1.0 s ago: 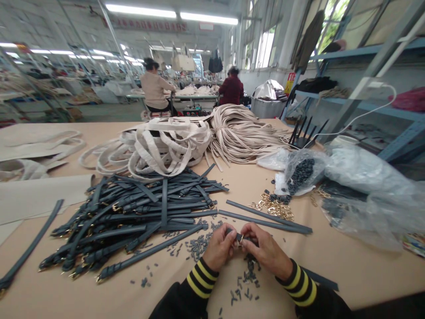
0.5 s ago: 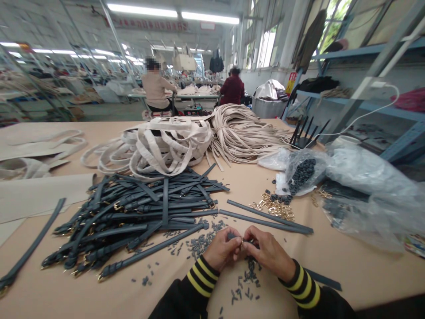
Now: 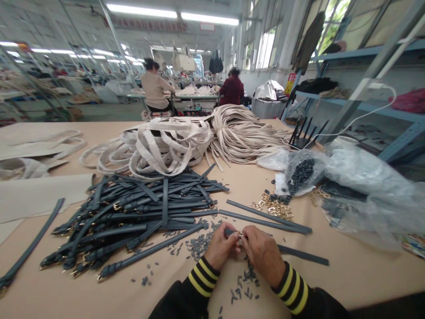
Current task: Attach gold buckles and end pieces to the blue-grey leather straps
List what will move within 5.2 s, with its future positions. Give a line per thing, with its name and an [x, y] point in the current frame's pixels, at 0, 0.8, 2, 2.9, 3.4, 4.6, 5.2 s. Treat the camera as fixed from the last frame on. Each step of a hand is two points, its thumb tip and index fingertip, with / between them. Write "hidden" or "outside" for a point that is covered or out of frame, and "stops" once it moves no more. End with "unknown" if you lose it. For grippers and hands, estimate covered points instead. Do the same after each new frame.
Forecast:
blue-grey leather strap with gold buckle: [282, 249] [291, 265] [292, 261] [238, 236] [293, 258] [273, 241] [256, 238]
left hand: [241, 233]/[234, 234] [242, 237]/[240, 237] [239, 231]/[238, 236] [242, 235]/[238, 236] [245, 241]/[244, 237] [244, 233]/[240, 243] unknown
right hand: [244, 237]/[245, 242] [240, 239]/[242, 241] [246, 238]/[246, 241] [244, 237]/[246, 236] [247, 243]/[249, 240] [248, 231]/[249, 233] unknown

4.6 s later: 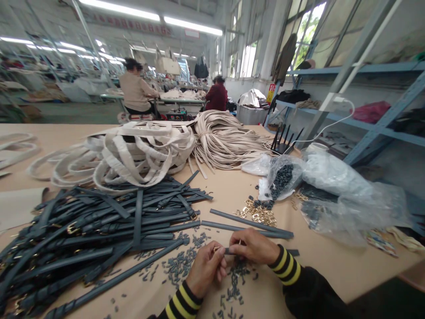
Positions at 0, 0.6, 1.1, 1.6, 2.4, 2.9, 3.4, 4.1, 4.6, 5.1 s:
blue-grey leather strap with gold buckle: [256, 252] [239, 250] [226, 249] [227, 252] [232, 281] [251, 243] [245, 241] [230, 256] [233, 267] [216, 235]

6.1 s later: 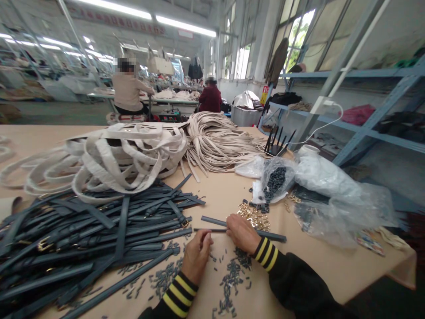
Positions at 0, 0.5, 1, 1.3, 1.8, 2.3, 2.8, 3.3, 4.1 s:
blue-grey leather strap: [224, 231] [227, 248] [234, 265] [235, 262] [239, 265] [240, 263] [260, 249] [276, 215] [261, 209]
left hand: [210, 234]/[212, 234] [203, 231]/[206, 240] [211, 235]/[212, 244] [212, 239]/[214, 245] [201, 236]/[199, 227] [211, 236]/[209, 244] [215, 238]/[214, 249] [244, 202]/[245, 205] [249, 208]/[247, 216]
right hand: [231, 230]/[231, 229] [235, 251]/[237, 250] [215, 256]/[217, 257] [215, 247]/[218, 250] [222, 246]/[223, 250] [221, 247]/[222, 250] [224, 243]/[227, 249] [266, 196]/[264, 203] [249, 205]/[247, 209]

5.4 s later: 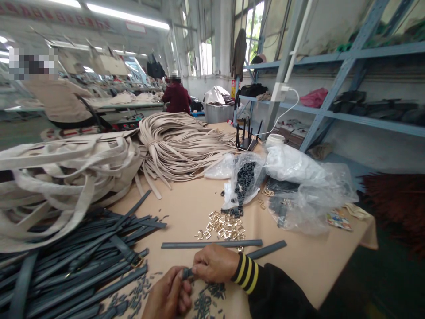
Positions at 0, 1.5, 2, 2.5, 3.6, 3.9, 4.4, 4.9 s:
blue-grey leather strap: [236, 261] [239, 265] [245, 252] [234, 243] [223, 264] [225, 263] [234, 269] [234, 268]
small gold buckle: hidden hidden hidden hidden [183, 265] [179, 264] [174, 268] [184, 274]
left hand: [190, 270]/[190, 280] [181, 269]/[180, 285] [183, 251]/[183, 253] [200, 237]/[205, 238] [182, 264]/[183, 263] [176, 263]/[177, 263] [174, 267]/[174, 266] [184, 268]/[180, 271]
right hand: [197, 270]/[198, 275] [187, 281]/[187, 278] [208, 244]/[207, 246] [214, 229]/[213, 229] [187, 264]/[194, 270] [194, 257]/[194, 259] [190, 269]/[191, 270] [186, 274]/[185, 272]

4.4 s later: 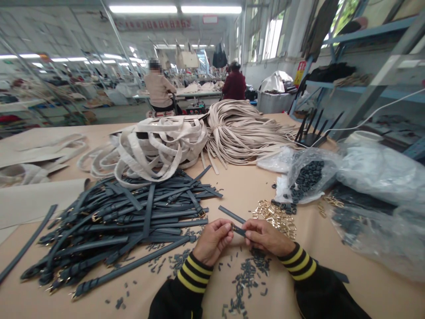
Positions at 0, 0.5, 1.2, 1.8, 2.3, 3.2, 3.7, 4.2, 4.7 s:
blue-grey leather strap: [287, 253] [286, 251] [287, 254] [288, 254] [248, 251] [295, 258] [261, 250] [262, 259] [279, 251]
small gold buckle: [232, 227] [238, 235] [240, 234] hidden hidden [242, 244] [239, 237] hidden hidden
left hand: [233, 226]/[230, 225] [240, 230]/[234, 232] [241, 230]/[237, 235] [241, 231]/[240, 233] [246, 250]/[245, 249] [242, 239]/[241, 243] [241, 233]/[239, 239] [238, 230]/[235, 236] [245, 237]/[243, 244]
right hand: [245, 234]/[243, 235] [241, 235]/[239, 234] [242, 235]/[244, 234] [242, 235]/[250, 233] [243, 248]/[248, 249] [245, 244]/[248, 245] [249, 247]/[254, 246] [242, 242]/[247, 246] [263, 227]/[264, 230]

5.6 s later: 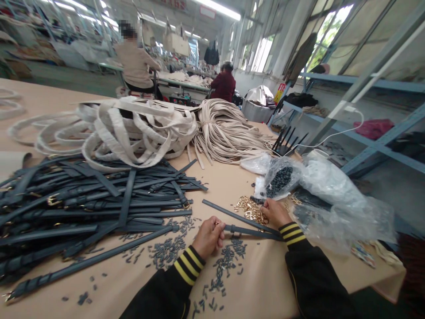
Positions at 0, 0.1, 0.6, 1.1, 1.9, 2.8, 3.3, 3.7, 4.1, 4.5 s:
blue-grey leather strap: [259, 234] [258, 234] [259, 234] [259, 233] [260, 229] [241, 243] [241, 244] [239, 244] [239, 241] [233, 235]
small gold buckle: hidden hidden hidden hidden hidden [223, 233] [227, 237] [226, 237] [221, 230] [216, 224]
left hand: [226, 223]/[222, 229] [226, 223]/[222, 228] [228, 224]/[225, 230] [228, 225]/[225, 232] [228, 225]/[227, 238] [236, 233]/[231, 238] [235, 240]/[233, 240] [238, 239]/[233, 240] [239, 242]/[235, 243] [232, 230]/[227, 231]
right hand: [264, 207]/[266, 209] [260, 208]/[263, 211] [236, 228]/[236, 233] [235, 227]/[235, 234] [230, 230]/[232, 236] [242, 244]/[248, 254] [242, 244]/[246, 253] [240, 244]/[247, 253] [240, 246]/[247, 257] [236, 240]/[239, 249]

